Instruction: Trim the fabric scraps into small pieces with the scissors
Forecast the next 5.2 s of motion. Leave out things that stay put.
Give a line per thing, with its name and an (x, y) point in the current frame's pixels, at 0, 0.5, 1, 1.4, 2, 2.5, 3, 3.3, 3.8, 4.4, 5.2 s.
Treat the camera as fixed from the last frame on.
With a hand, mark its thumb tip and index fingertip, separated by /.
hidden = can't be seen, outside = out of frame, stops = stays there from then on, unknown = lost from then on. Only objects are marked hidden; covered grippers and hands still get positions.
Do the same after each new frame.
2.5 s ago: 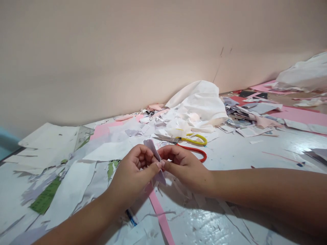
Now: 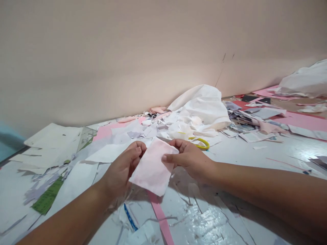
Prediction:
pink and lilac fabric square: (153, 167) (159, 157) (158, 154) (155, 160) (154, 163) (155, 157) (155, 159) (156, 160) (158, 171) (153, 157) (145, 148)
red and yellow scissors: (198, 143) (198, 143) (198, 143) (198, 143) (198, 143) (198, 143) (198, 143) (198, 143) (198, 143) (198, 143) (184, 146)
left hand: (147, 154)/(144, 153) (152, 152)/(141, 150) (150, 150)/(141, 147) (147, 147)/(139, 144) (144, 144)/(135, 141) (144, 145)/(137, 142) (145, 147)/(141, 145) (145, 149)/(143, 148) (151, 156)/(148, 155) (146, 146)/(144, 148) (148, 150)/(145, 153)
right hand: (162, 159)/(165, 149) (167, 143)/(173, 142) (163, 154)/(164, 152) (160, 168)/(158, 163) (164, 170)/(161, 164) (166, 151)/(168, 151) (164, 158)/(166, 155) (166, 163)/(166, 160) (165, 160)/(166, 155) (160, 167)/(166, 163) (189, 155)/(192, 150)

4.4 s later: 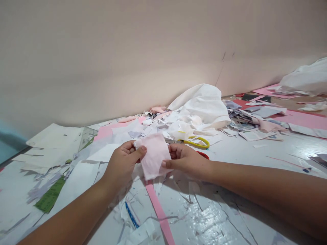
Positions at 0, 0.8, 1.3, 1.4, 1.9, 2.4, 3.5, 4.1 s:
pink and lilac fabric square: (154, 156) (146, 147) (140, 144) (140, 143) (132, 137) (153, 150) (120, 132) (121, 132)
red and yellow scissors: (189, 144) (184, 145) (190, 129) (186, 130) (177, 136) (181, 134) (175, 144) (174, 144)
left hand: (147, 145)/(144, 147) (148, 149)/(146, 152) (144, 146)/(142, 146) (143, 146)/(141, 146) (135, 140)/(134, 143) (150, 149)/(149, 144) (137, 141)/(138, 143) (138, 141)/(140, 144)
right hand: (161, 165)/(166, 161) (190, 154)/(192, 149) (193, 134)/(195, 138) (192, 138)/(189, 140) (174, 151)/(180, 144) (170, 155)/(175, 149) (171, 152)/(174, 156) (170, 155)/(176, 159)

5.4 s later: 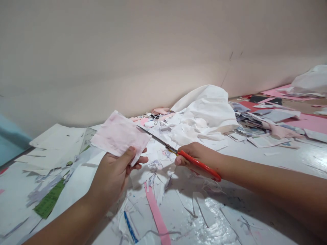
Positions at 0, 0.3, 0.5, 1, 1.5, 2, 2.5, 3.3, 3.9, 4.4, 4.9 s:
pink and lilac fabric square: (121, 137) (121, 137) (120, 138) (128, 141) (132, 144) (132, 144) (136, 149) (137, 150) (146, 157) (146, 156) (125, 142)
left hand: (138, 146)/(139, 145) (138, 146)/(139, 146) (139, 146)/(140, 147) (144, 150)/(147, 159) (149, 152)/(151, 161) (143, 151)/(147, 158) (145, 152)/(152, 164) (147, 153)/(154, 170) (153, 159)/(161, 182) (152, 159)/(161, 183) (136, 147)/(144, 160)
right hand: (171, 162)/(184, 167) (170, 163)/(184, 167) (171, 163)/(186, 166) (171, 164)/(184, 167) (170, 162)/(187, 166) (169, 162)/(187, 166) (172, 169)/(182, 167) (170, 167)/(185, 168) (171, 171)/(180, 172) (171, 166)/(184, 171) (174, 171)/(180, 165)

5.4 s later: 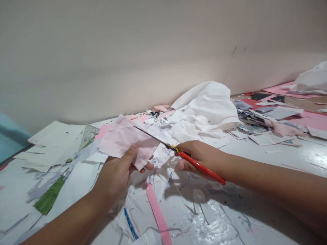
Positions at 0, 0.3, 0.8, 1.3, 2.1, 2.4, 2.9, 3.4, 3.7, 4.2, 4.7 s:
pink and lilac fabric square: (128, 141) (128, 142) (127, 141) (130, 143) (133, 146) (141, 151) (143, 153) (125, 141) (121, 141) stops
left hand: (138, 144)/(143, 162) (140, 145)/(142, 167) (139, 145)/(146, 162) (140, 147)/(148, 160) (143, 149)/(150, 165) (150, 154)/(155, 179) (150, 156)/(154, 179) (138, 145)/(145, 157) (142, 151)/(143, 156) (142, 150)/(144, 157) (141, 149)/(142, 153)
right hand: (173, 165)/(186, 163) (172, 164)/(186, 164) (174, 163)/(189, 163) (172, 174)/(182, 168) (171, 165)/(188, 167) (172, 172)/(182, 169) (167, 167)/(185, 169) (172, 169)/(181, 160) (172, 166)/(185, 159) (171, 166)/(186, 161) (172, 162)/(189, 161)

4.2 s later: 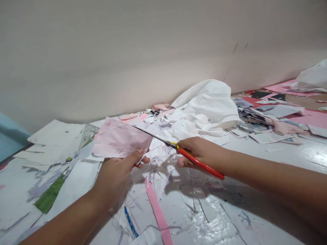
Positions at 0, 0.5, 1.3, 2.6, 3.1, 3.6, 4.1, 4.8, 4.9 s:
pink and lilac fabric square: (121, 139) (120, 139) (123, 140) (124, 141) (129, 144) (134, 147) (142, 152) stops
red and yellow scissors: (178, 148) (178, 147) (177, 149) (177, 149) (176, 152) (176, 152) (176, 154) stops
left hand: (142, 149)/(144, 156) (141, 148)/(142, 152) (145, 150)/(146, 162) (146, 150)/(145, 169) (152, 154)/(150, 173) (155, 157)/(153, 177) (160, 162)/(156, 180) (160, 163)/(159, 179) (161, 164)/(159, 179)
right hand: (172, 164)/(187, 160) (172, 161)/(190, 160) (172, 163)/(185, 158) (174, 160)/(187, 161) (171, 171)/(182, 163) (170, 165)/(187, 164) (173, 173)/(182, 165) (170, 170)/(184, 167) (170, 174)/(182, 166)

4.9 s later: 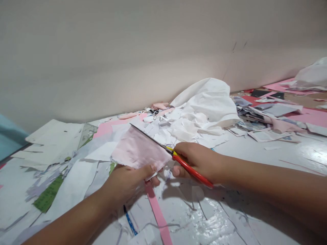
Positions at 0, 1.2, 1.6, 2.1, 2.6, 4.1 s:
pink and lilac fabric square: (141, 151) (145, 153) (149, 152) (118, 135) (121, 135) (161, 181)
red and yellow scissors: (173, 154) (179, 145) (182, 145) (175, 146) (175, 147) (180, 150)
left hand: (159, 163)/(158, 178) (160, 165)/(160, 175) (156, 159)/(159, 173) (133, 141)/(135, 154) (135, 143)/(135, 156) (151, 171)/(159, 160)
right hand: (169, 173)/(181, 165) (168, 153)/(173, 163) (171, 157)/(176, 162) (169, 161)/(182, 156) (169, 162)/(184, 157) (167, 170)/(172, 170)

